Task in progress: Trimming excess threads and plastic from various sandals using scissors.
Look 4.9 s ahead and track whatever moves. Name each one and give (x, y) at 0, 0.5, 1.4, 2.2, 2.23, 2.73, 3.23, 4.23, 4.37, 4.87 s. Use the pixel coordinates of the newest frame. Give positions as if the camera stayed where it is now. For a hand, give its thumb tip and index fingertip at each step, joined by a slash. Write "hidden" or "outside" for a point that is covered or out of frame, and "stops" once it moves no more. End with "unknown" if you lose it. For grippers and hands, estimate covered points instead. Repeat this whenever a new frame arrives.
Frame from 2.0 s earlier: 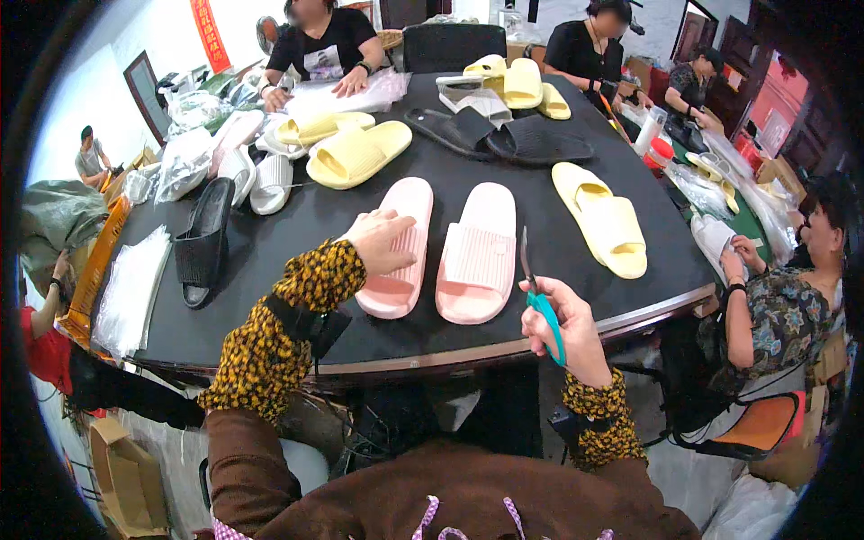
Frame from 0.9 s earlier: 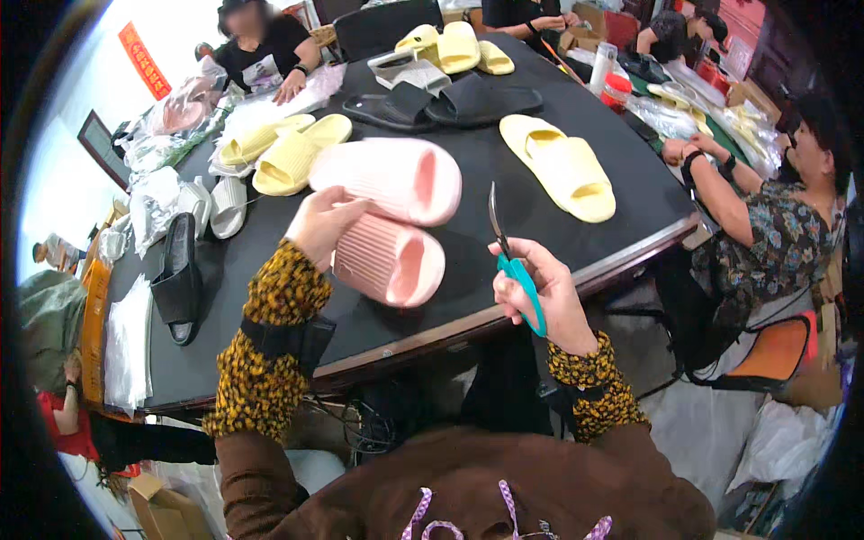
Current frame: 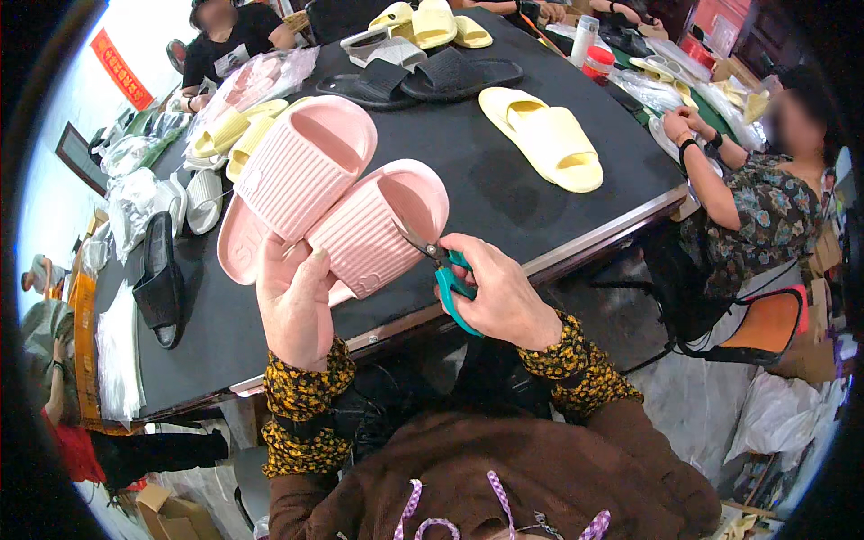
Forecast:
teal-handled scissors: (441, 265) (441, 257) (433, 230) (430, 214) (428, 213) (434, 214) (466, 215) (458, 235) (451, 244) (463, 242)
pink ribbed sandal: (371, 232) (377, 241) (383, 273) (382, 277) (381, 277) (387, 274) (374, 253) (405, 282) (404, 279) (396, 279)
pink ribbed sandal: (297, 178) (305, 184) (330, 198) (325, 204) (324, 204) (330, 201) (293, 198) (371, 219) stops
left hand: (315, 252)/(296, 209) (326, 259)/(301, 216) (347, 270)/(338, 232) (347, 271)/(343, 243) (348, 272)/(345, 245) (357, 272)/(354, 249) (351, 256)/(334, 219) (395, 235)/(399, 210) (396, 234)/(400, 207) (325, 223)/(317, 201)
right hand: (447, 287)/(449, 241) (445, 277)/(448, 234) (440, 254)/(441, 209) (439, 237)/(442, 192) (437, 237)/(442, 193) (438, 233)/(445, 192) (457, 235)/(469, 194) (457, 251)/(462, 219) (455, 260)/(452, 225) (467, 259)/(464, 225)

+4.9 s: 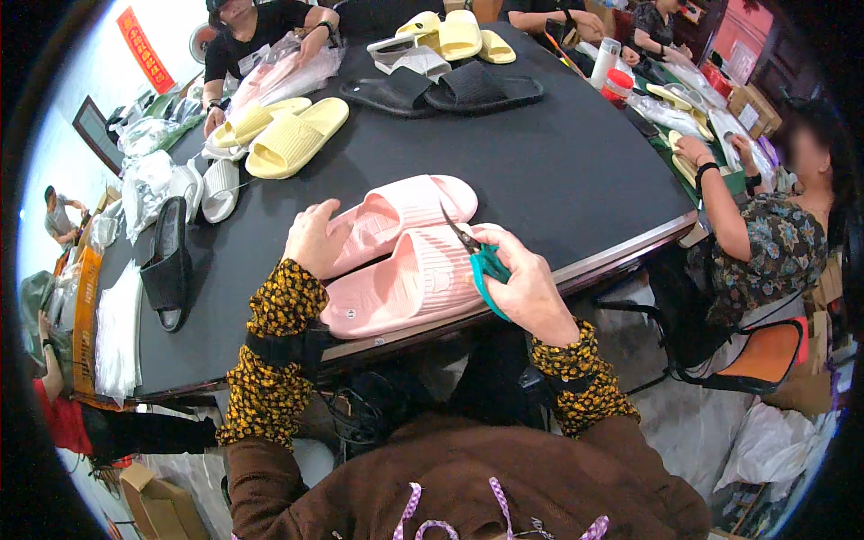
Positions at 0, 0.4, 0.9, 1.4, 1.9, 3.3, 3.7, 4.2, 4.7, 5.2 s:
teal-handled scissors: (477, 252) (513, 238) (549, 207) (532, 215) (507, 230) (608, 158) (647, 52) (414, 123) (407, 152) (402, 158)
pink ribbed sandal: (409, 283) (435, 276) (442, 209) (442, 204) (443, 207) (578, 139) stops
pink ribbed sandal: (391, 219) (391, 228) (323, 187) (351, 179) (364, 163) (549, 115) stops
yellow ribbed sandal: (297, 138) (297, 138) (297, 138) (297, 138) (297, 138) (301, 138) (310, 151) (353, 230) (365, 237) (360, 230)
yellow ribbed sandal: (257, 123) (257, 123) (257, 123) (257, 123) (257, 123) (257, 123) (247, 118) (344, 151) (342, 161) (298, 146)
thin white string: hidden hidden hidden hidden hidden hidden hidden (310, 209) (299, 226) (289, 240)
left hand: (342, 224)/(336, 201) (343, 240)/(335, 218) (306, 225)/(301, 216) (396, 243)/(370, 228) (424, 237)/(390, 201) (276, 160)/(274, 166) (284, 181)/(281, 177) (305, 281)/(298, 256) (330, 225)/(309, 181) (267, 182)/(284, 191)
right hand: (479, 269)/(479, 236) (513, 250)/(519, 220) (530, 218)/(546, 193) (514, 222)/(534, 199) (488, 242)/(507, 214) (599, 178)/(602, 138) (638, 71)/(626, 41) (408, 141)/(409, 120) (398, 162)/(401, 149) (395, 171)/(398, 157)

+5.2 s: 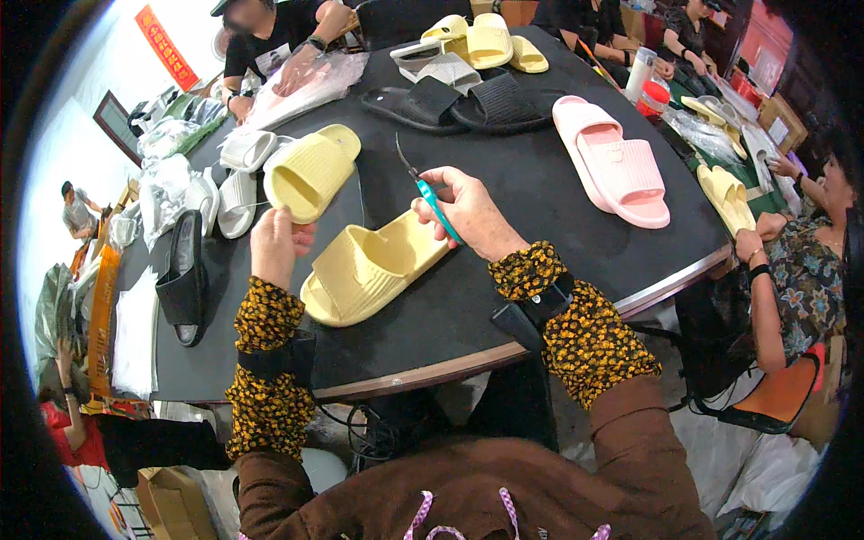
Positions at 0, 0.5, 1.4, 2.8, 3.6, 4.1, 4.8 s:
teal-handled scissors: (424, 188) (426, 191) (433, 182) (373, 358) (417, 339) (405, 321) (417, 322)
yellow ribbed sandal: (378, 267) (374, 265) (382, 252) (349, 283) stops
yellow ribbed sandal: (312, 173) (300, 219) (284, 295) stops
thin white string: (306, 264) (299, 273) (301, 285) (326, 333) (290, 377) hidden hidden
left hand: (282, 206)/(300, 214) (248, 267)/(268, 270) (347, 313)/(342, 297) (313, 336)/(323, 336) (210, 364)/(216, 358) (237, 429)/(239, 429) (299, 277)/(289, 248)
right hand: (415, 203)/(420, 184) (416, 206)/(421, 188) (424, 198)/(425, 177) (373, 374)/(363, 357) (413, 359)/(402, 330) (398, 340)/(392, 310) (412, 344)/(404, 310)

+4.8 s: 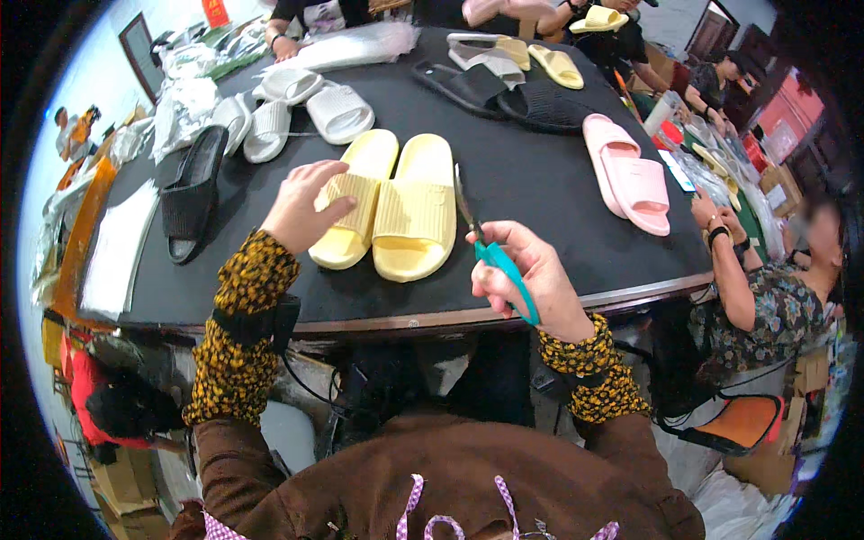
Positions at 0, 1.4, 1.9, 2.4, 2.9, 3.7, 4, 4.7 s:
teal-handled scissors: (487, 251) (498, 257) (497, 252) (511, 235) (499, 217) (529, 204) (557, 206) (563, 215)
yellow ribbed sandal: (416, 207) (399, 121) (408, 134) (415, 143) (424, 157) (415, 155) (426, 151) (489, 225)
yellow ribbed sandal: (355, 198) (444, 193) (460, 204) (463, 217) (460, 242) (456, 236) (438, 239) (419, 241)
left hand: (346, 199)/(345, 168) (376, 165)/(378, 142) (396, 194)/(382, 165) (402, 208)/(396, 179) (407, 214)/(408, 196) (393, 210)/(396, 192) (408, 197)/(407, 188) (445, 237)/(435, 222)
right hand: (482, 269)/(474, 239) (493, 276)/(507, 240) (496, 270)/(509, 235) (506, 254)/(520, 220) (499, 238)/(512, 203) (522, 218)/(537, 190) (541, 217)/(560, 188) (549, 226)/(567, 195)

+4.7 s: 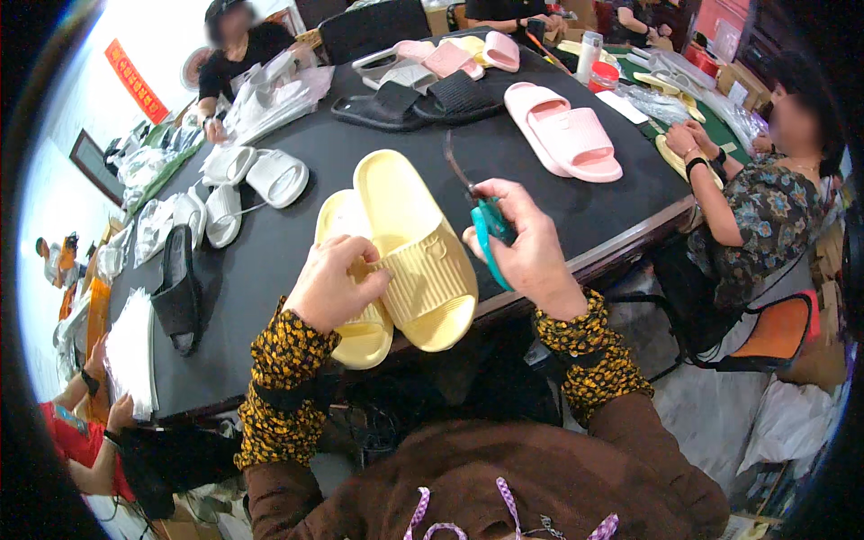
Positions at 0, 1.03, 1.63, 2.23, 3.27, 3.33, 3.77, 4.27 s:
teal-handled scissors: (483, 213) (482, 281) (532, 234) (572, 203) (513, 212) (508, 216) (533, 202) (603, 176)
yellow ribbed sandal: (416, 250) (390, 247) (445, 226) (473, 204) (451, 277) (447, 279) (466, 252) (547, 157)
yellow ribbed sandal: (352, 290) (350, 310) (400, 291) (370, 274) (348, 298) (351, 298) (367, 255) (506, 123)
left hand: (381, 275)/(369, 264) (356, 272)/(347, 269) (420, 271)/(401, 235) (337, 313)/(323, 266) (288, 282)/(295, 261) (295, 280)/(303, 259) (299, 256)/(296, 228) outside
right hand: (472, 230)/(480, 191) (468, 298)/(481, 261) (515, 255)/(532, 217) (556, 224)/(564, 185) (514, 245)/(499, 199) (509, 249)/(494, 203) (529, 227)/(524, 193) (588, 180)/(603, 165)

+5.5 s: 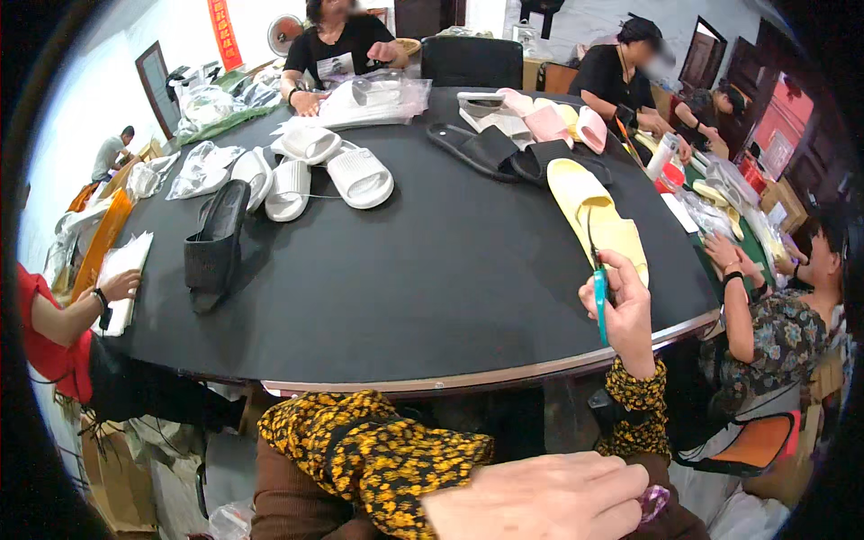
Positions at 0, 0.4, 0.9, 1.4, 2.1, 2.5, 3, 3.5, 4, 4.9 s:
teal-handled scissors: (599, 277) (567, 253) (635, 184) (463, 179) (441, 212) (469, 196) (457, 208) (454, 212) (449, 209) (475, 186)
white ribbed sandal: (288, 190) (288, 190) (288, 190) (288, 190) (314, 196) (363, 225) (370, 241) (370, 241) (370, 241) (404, 267)
white ribbed sandal: (359, 175) (359, 175) (359, 175) (359, 175) (369, 176) (419, 216) (419, 220) (419, 220) (419, 220) (425, 204)
small white ribbed sandal: (252, 177) (252, 177) (252, 177) (252, 177) (252, 177) (252, 177) (252, 177) (270, 177) (289, 188) (303, 198)
small white ribbed sandal: (306, 144) (306, 144) (306, 144) (306, 144) (306, 144) (306, 144) (306, 144) (320, 161) (345, 167) (336, 168)
left hand: outside/(599, 529) (497, 525)/(504, 516) outside/(504, 538) (344, 212)/(343, 207) (378, 215)/(375, 211) (425, 272)/(436, 259) (324, 204)/(318, 192) (312, 199)/(305, 199) (331, 200)/(324, 180) (411, 227)/(407, 221)
right hand: (585, 290)/(596, 256) (548, 277)/(559, 235) (619, 211)/(614, 157) (454, 195)/(447, 180) (432, 218)/(429, 211) (458, 202)/(458, 191) (447, 216)/(449, 203) (445, 219)/(449, 205) (440, 219)/(444, 202) (458, 203)/(472, 174)

